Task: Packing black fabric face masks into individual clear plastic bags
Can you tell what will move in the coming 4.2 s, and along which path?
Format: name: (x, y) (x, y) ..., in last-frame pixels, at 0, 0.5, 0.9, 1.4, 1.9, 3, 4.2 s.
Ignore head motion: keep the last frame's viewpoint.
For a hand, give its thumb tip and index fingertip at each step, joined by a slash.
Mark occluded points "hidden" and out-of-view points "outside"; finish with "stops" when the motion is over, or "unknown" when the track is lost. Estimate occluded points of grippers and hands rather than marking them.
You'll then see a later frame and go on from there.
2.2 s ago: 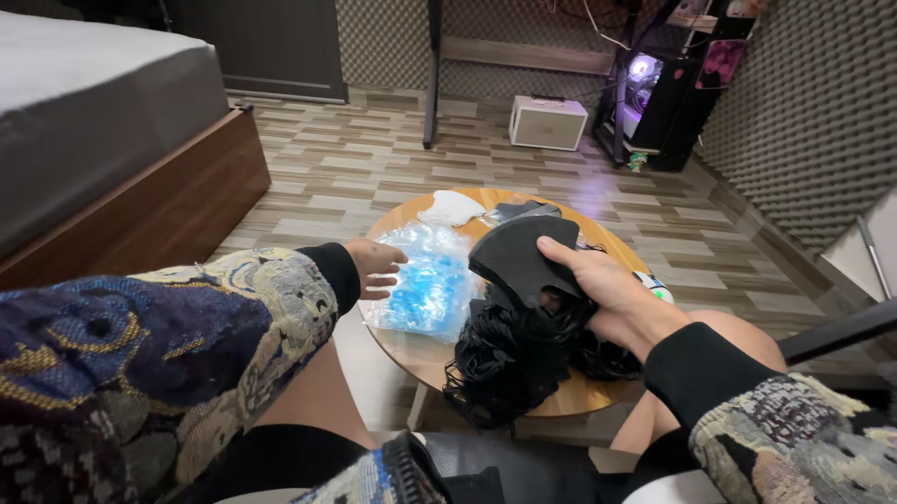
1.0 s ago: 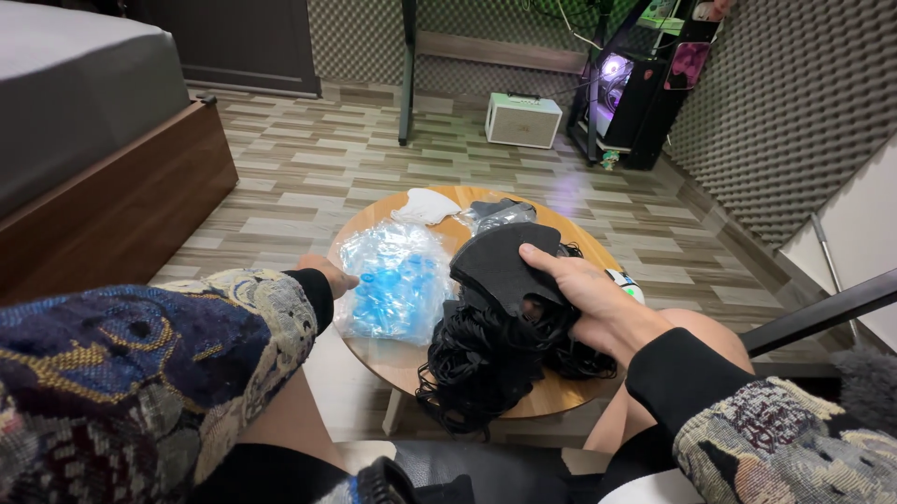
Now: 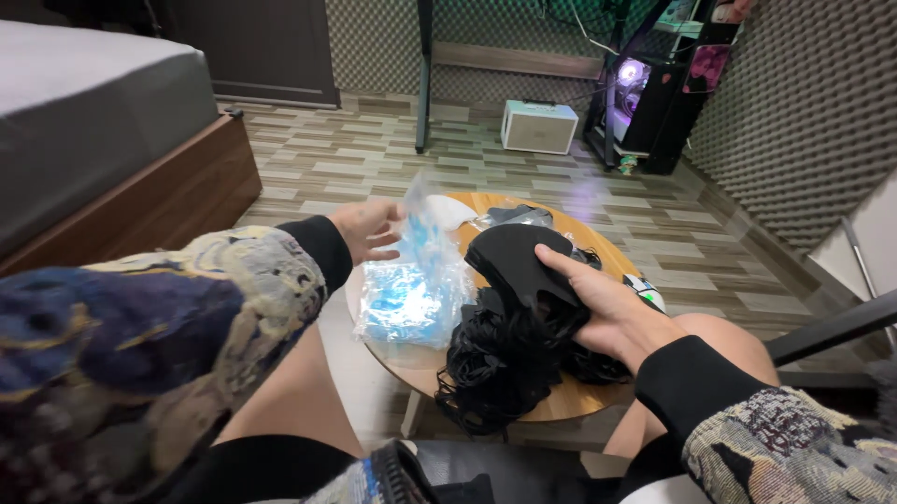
stack of black face masks: (519, 269) (503, 283) (509, 313) (561, 250) (550, 257) (483, 323) (466, 263)
clear plastic bag: (428, 235) (444, 228) (445, 281) (475, 316) (475, 316) (485, 314) (473, 257)
left hand: (401, 219)/(392, 215) (400, 221)/(411, 225) (450, 256)/(439, 261) (462, 290)/(457, 284) (467, 299)/(465, 288) (496, 258)/(491, 230) (489, 242)/(460, 245)
right hand: (524, 244)/(523, 273) (510, 257)/(506, 282) (514, 293)/(511, 308) (565, 228)/(565, 229) (549, 239)/(545, 248) (517, 297)/(521, 306) (526, 246)/(511, 263)

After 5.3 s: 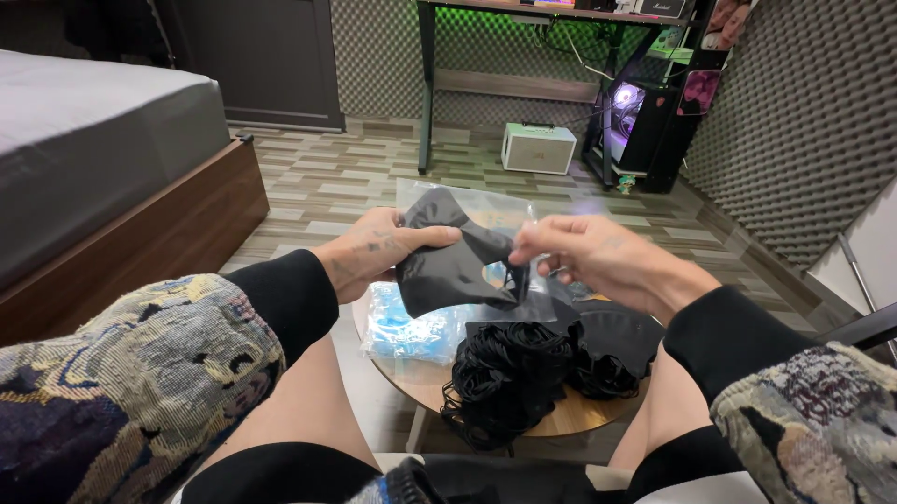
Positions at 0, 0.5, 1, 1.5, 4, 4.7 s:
stack of black face masks: (451, 259) (452, 233) (485, 272) (479, 292) (518, 254) (518, 254)
clear plastic bag: (465, 252) (449, 221) (489, 261) (472, 288) (518, 254) (518, 254)
left hand: (462, 239)/(445, 239) (448, 205)/(429, 220) (470, 202)/(466, 221) (440, 260)/(434, 260) (441, 244)/(433, 258) (418, 221)/(410, 274)
right hand: (518, 230)/(518, 248) (548, 259)/(527, 300) (525, 270)/(526, 273) (525, 296)/(524, 317) (883, 275)/(875, 284) (560, 305)/(568, 287)

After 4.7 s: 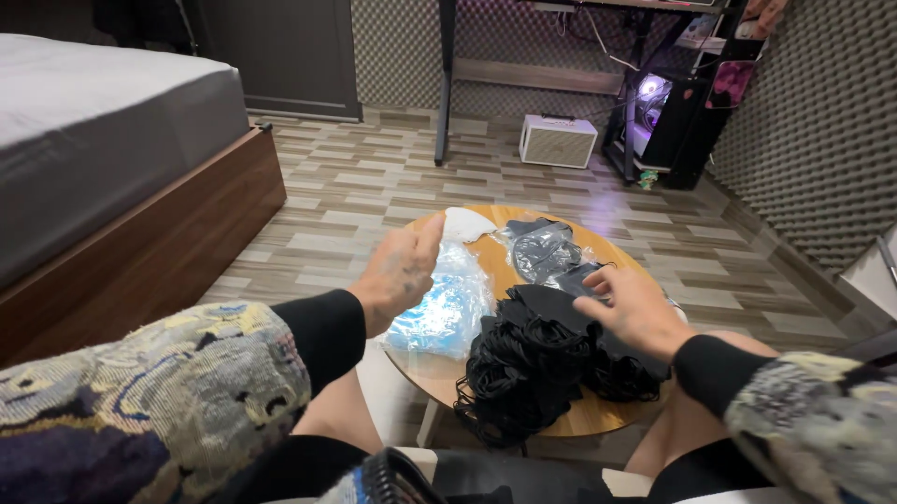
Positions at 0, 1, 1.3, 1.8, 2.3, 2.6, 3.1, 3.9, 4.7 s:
black fabric face mask: (547, 308) (547, 308) (543, 311) (561, 302) (580, 298) (565, 277) (507, 271) (484, 257) (486, 264)
left hand: (437, 215)/(427, 268) (464, 258)/(441, 299) (462, 262)/(442, 303) (473, 269)/(450, 297) (488, 282)/(473, 305) (514, 261)/(484, 271) (500, 256)/(495, 269) (481, 231)/(478, 240) (475, 242)/(476, 254)
right hand: (578, 304)/(586, 285) (542, 309)/(561, 295) (554, 306)/(574, 294) (580, 271)/(578, 274) (586, 269)/(579, 271) (575, 241)/(563, 243) (533, 226)/(522, 230) (555, 314)/(565, 293) (568, 299)/(580, 288)

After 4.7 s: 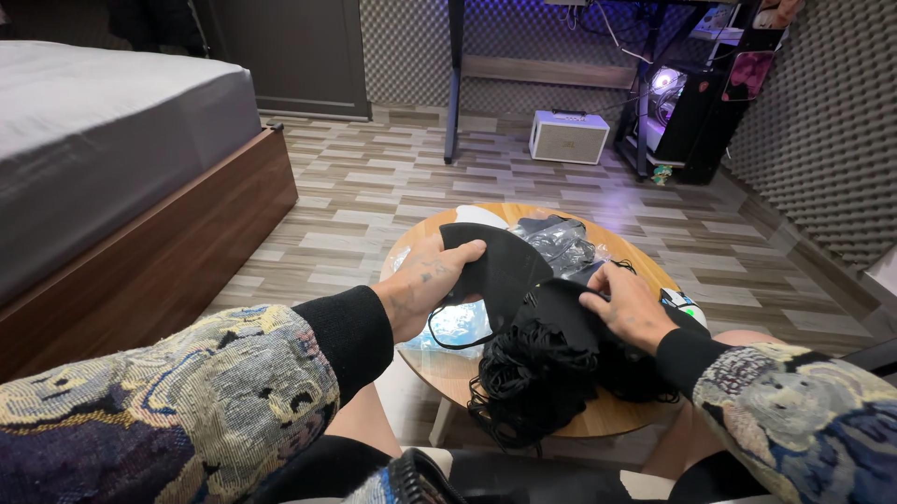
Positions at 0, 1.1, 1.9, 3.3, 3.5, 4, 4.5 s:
black fabric face mask: (499, 266) (492, 237) hidden hidden hidden hidden hidden
black fabric face mask: (566, 305) (531, 283) (551, 277) (498, 265) stops
black fabric face mask: hidden hidden hidden (553, 312) (553, 312) (553, 312) (569, 321)
left hand: (487, 242)/(487, 255) (526, 238)/(522, 258) (512, 219)/(520, 216) (483, 252)/(485, 268) (486, 252)/(487, 268) (483, 256)/(486, 272) (479, 261)/(482, 276)
right hand: (581, 300)/(594, 288) (537, 245)/(548, 240) (562, 242)/(553, 256) (556, 315)/(556, 314) (565, 312)/(566, 301) (573, 326)/(586, 303) (589, 307)/(596, 301)

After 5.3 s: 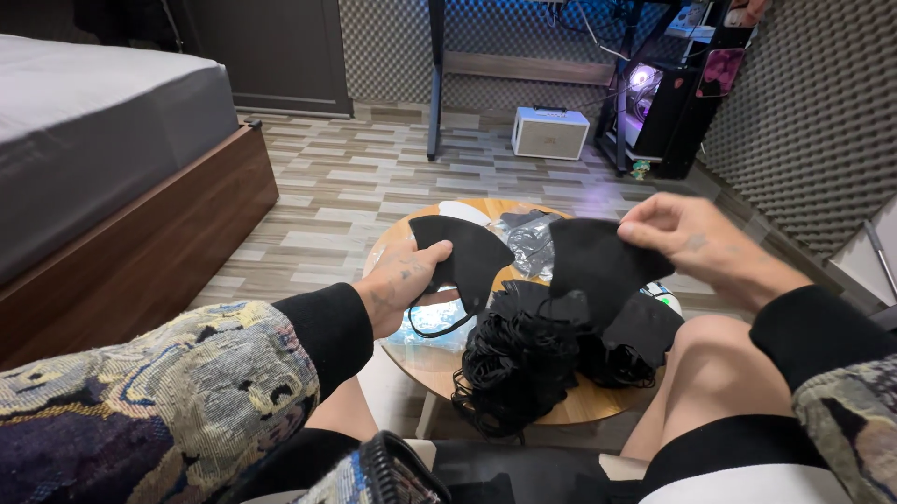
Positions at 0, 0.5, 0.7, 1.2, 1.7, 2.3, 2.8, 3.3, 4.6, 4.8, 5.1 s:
black fabric face mask: (468, 255) (461, 249) (461, 246) (454, 229) hidden hidden hidden hidden hidden hidden hidden
black fabric face mask: (600, 266) (607, 224) (560, 213) (503, 256) (518, 270) (514, 265) (472, 246) (463, 247) (465, 252) (443, 230) hidden
black fabric face mask: hidden hidden hidden hidden hidden hidden (533, 303) (533, 303) (590, 270) (511, 281) (497, 268)
left hand: (452, 248)/(460, 258) (442, 247)/(462, 248) (444, 241)/(459, 249) (496, 215)/(505, 253) (490, 211)/(485, 245) (476, 189)/(485, 215) (465, 231)/(460, 236) (454, 231)/(455, 241) (460, 237)/(455, 248) (474, 242)/(471, 262) (503, 243)/(497, 275)
right hand: (620, 230)/(623, 229) (636, 187)/(642, 186) (592, 176)/(594, 177) (523, 230)/(530, 226) (536, 234)/(531, 246) (526, 239)/(515, 247) (543, 255)/(543, 266) (532, 303)/(537, 304) (588, 247)/(590, 236) (518, 248)/(517, 242) (501, 249)/(509, 237)

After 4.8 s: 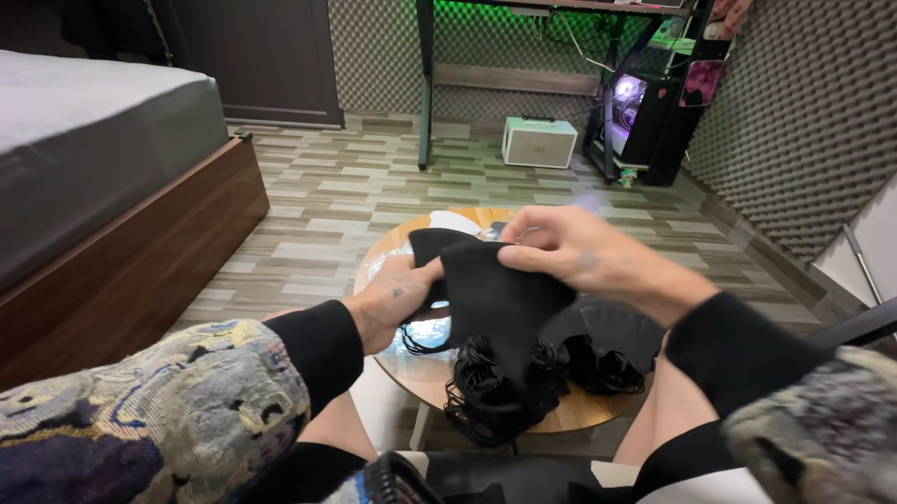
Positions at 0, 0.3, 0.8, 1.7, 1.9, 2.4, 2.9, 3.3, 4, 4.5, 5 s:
black fabric face mask: (499, 291) (485, 278) (491, 275) (504, 269) (490, 262) (468, 257) (465, 262) (466, 263) (456, 256) hidden hidden
black fabric face mask: hidden hidden hidden hidden hidden (525, 312) (525, 312) (531, 313) (618, 246) (497, 288) (497, 284)
left hand: (463, 254)/(460, 273) (490, 255)/(485, 285) (472, 228)/(472, 263) (495, 233)/(500, 256) (482, 242)/(478, 263) (454, 240)/(453, 253) (454, 245)/(454, 261) (454, 243)/(454, 262) (442, 246)/(453, 254) (482, 267)/(477, 290) (483, 221)/(491, 273)
right hand: (505, 259)/(504, 253) (489, 260)/(497, 248) (499, 237)/(491, 238) (519, 226)/(505, 229) (538, 228)/(520, 243) (522, 317)/(531, 321) (548, 335)/(553, 310) (547, 333)/(557, 311) (643, 224)/(640, 233) (510, 263)/(514, 259) (506, 266)/(519, 264)

